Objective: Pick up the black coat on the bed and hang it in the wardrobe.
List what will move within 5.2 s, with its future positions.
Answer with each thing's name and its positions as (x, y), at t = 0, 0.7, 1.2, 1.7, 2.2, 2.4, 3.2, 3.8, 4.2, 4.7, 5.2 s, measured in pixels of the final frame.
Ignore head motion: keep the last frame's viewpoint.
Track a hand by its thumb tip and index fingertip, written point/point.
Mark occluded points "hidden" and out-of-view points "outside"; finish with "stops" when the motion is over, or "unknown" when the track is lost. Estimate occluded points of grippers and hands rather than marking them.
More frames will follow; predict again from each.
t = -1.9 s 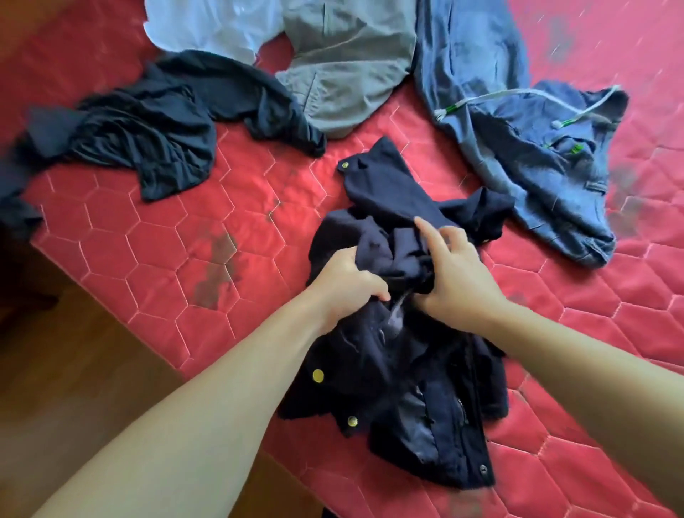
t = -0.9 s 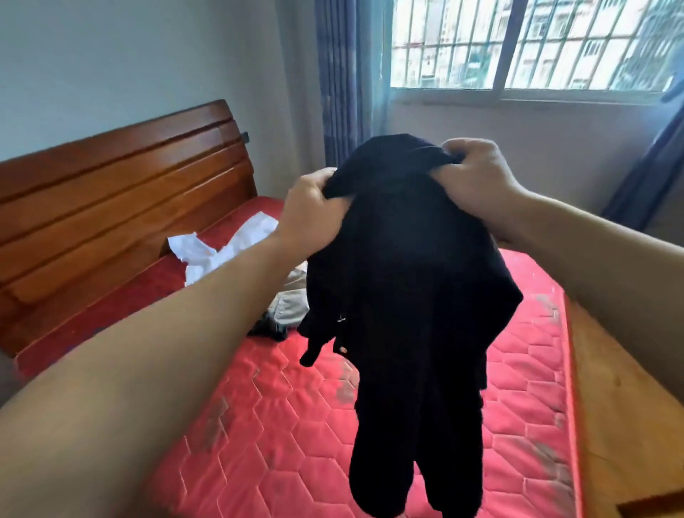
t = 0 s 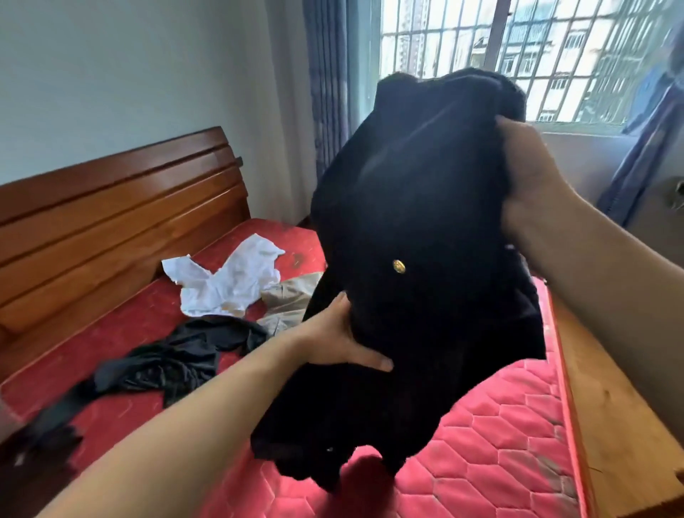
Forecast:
black coat: (411, 272) (405, 369) (468, 355) (510, 360) (509, 382) (516, 381) (464, 351) (450, 309) (351, 297) (152, 358) hidden
left hand: (391, 367)/(380, 299) (442, 218)/(444, 230) (455, 198)/(434, 208) (434, 201)/(464, 209) (460, 278)/(445, 298) (480, 245)/(489, 230) (526, 193)/(521, 235) (411, 253)/(417, 264) (285, 111)/(313, 128) outside unknown
right hand: (460, 121)/(452, 124) (446, 347)/(446, 270) (509, 142)/(471, 151) (568, 235)/(572, 252) (565, 206)/(556, 230) (523, 191)/(515, 220) (517, 275)/(497, 255) (462, 77)/(466, 123) (440, 164)/(460, 212) (284, 127)/(248, 165) unknown

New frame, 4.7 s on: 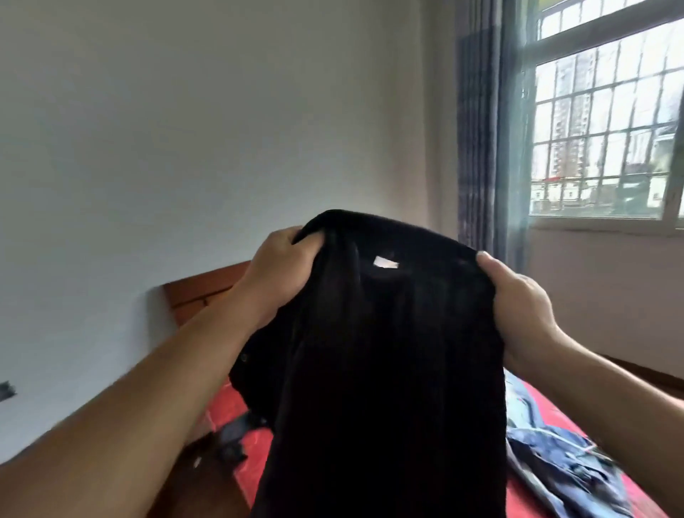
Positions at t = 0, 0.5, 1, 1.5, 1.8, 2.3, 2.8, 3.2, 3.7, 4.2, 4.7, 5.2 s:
black coat: (385, 374) outside hidden hidden hidden hidden hidden hidden hidden hidden hidden hidden
left hand: (328, 223)/(339, 245) outside unknown
right hand: (469, 255)/(446, 274) (43, 151)/(83, 235) unknown

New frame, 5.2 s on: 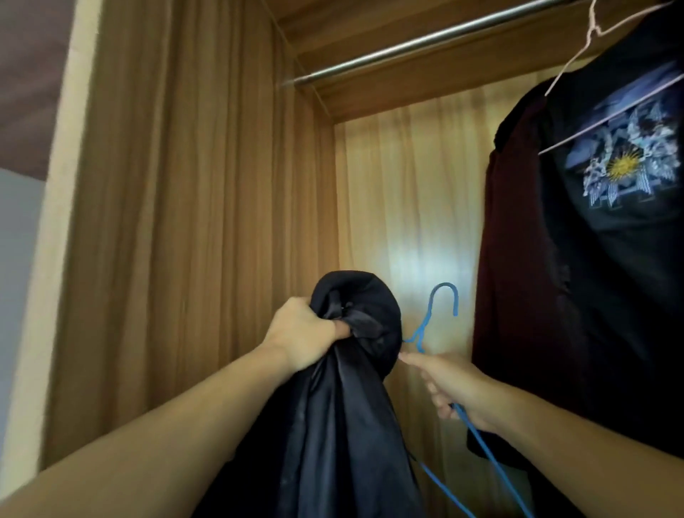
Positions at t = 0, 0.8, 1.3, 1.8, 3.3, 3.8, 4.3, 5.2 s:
blue wire hanger: (433, 406) outside hidden hidden hidden hidden hidden hidden

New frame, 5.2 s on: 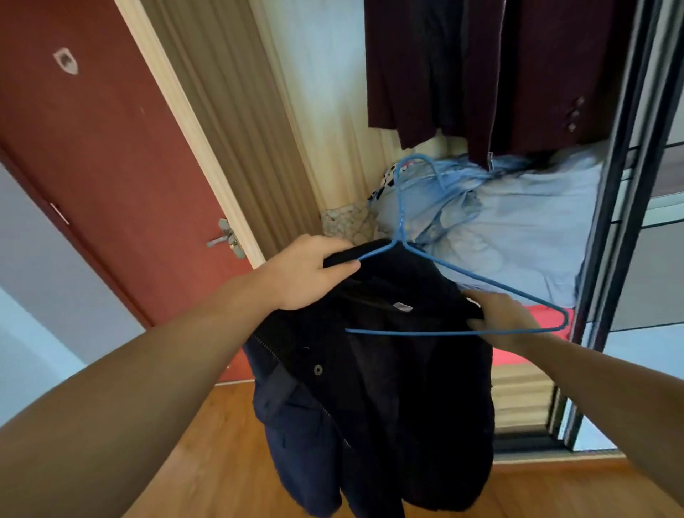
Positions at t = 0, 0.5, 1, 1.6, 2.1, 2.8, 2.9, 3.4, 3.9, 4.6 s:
black coat: (379, 379) (376, 386) (420, 361) (460, 391) (494, 443) (539, 471) (536, 471) (507, 471) (476, 459) (475, 415)
blue wire hanger: (411, 283) (349, 295) (391, 268) (462, 299) (485, 341) (500, 355) (501, 347) (479, 361) (455, 355) (437, 338)
left hand: (357, 260)/(361, 267) (304, 277)/(300, 285) (359, 260)/(353, 270) (420, 294)/(419, 283) (393, 330)/(379, 315) (460, 337)/(463, 311) (478, 325)/(468, 322) (474, 343)/(466, 345) (467, 332)/(436, 336) (440, 322)/(414, 330)
right hand: (472, 327)/(455, 300) (465, 271)/(483, 274) (444, 239)/(475, 242) (425, 268)/(450, 276) (459, 316)/(461, 317) (471, 323)/(483, 314) (487, 325)/(492, 311) (480, 339)/(477, 317) (500, 343)/(516, 338) (540, 296)/(553, 295)

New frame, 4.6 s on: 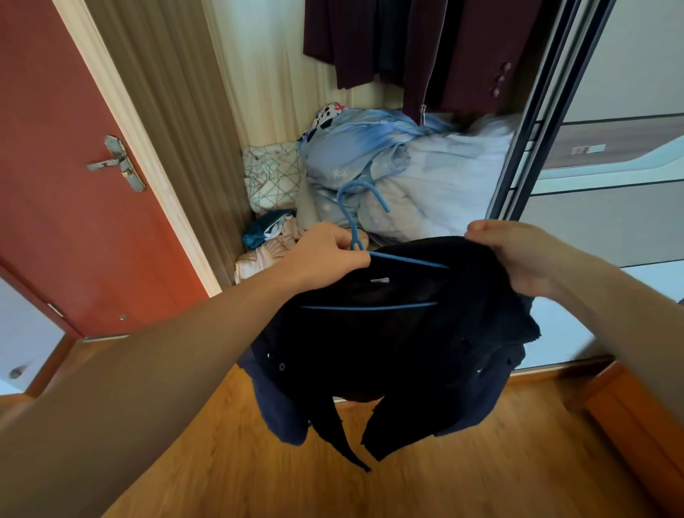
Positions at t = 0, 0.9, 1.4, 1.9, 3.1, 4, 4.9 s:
black coat: (390, 342) (433, 234) outside outside outside outside outside
blue wire hanger: (363, 272) (407, 50) hidden hidden outside outside outside
left hand: (367, 258)/(343, 264) (393, 58)/(382, 34) unknown
right hand: (457, 237)/(469, 235) (519, 88)/(493, 151) unknown

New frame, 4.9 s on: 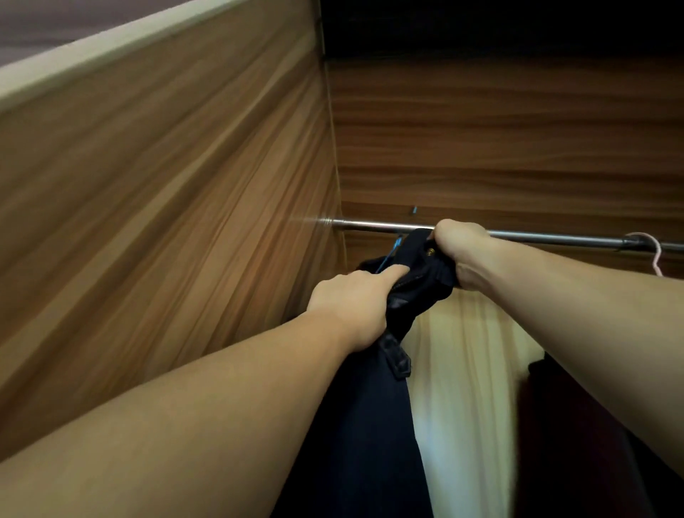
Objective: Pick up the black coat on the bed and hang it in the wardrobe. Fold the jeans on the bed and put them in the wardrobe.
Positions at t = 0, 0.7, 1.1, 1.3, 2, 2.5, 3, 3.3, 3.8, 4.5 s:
black coat: (363, 390) (380, 442) outside outside hidden hidden hidden hidden hidden hidden
blue wire hanger: (394, 249) (411, 274) (428, 288) (428, 288) hidden hidden hidden hidden hidden hidden
left hand: (383, 297)/(409, 255) (428, 399)/(390, 339) outside/(398, 471) outside unknown
right hand: (433, 242)/(424, 242) (424, 279)/(439, 308) outside/(444, 506) outside unknown

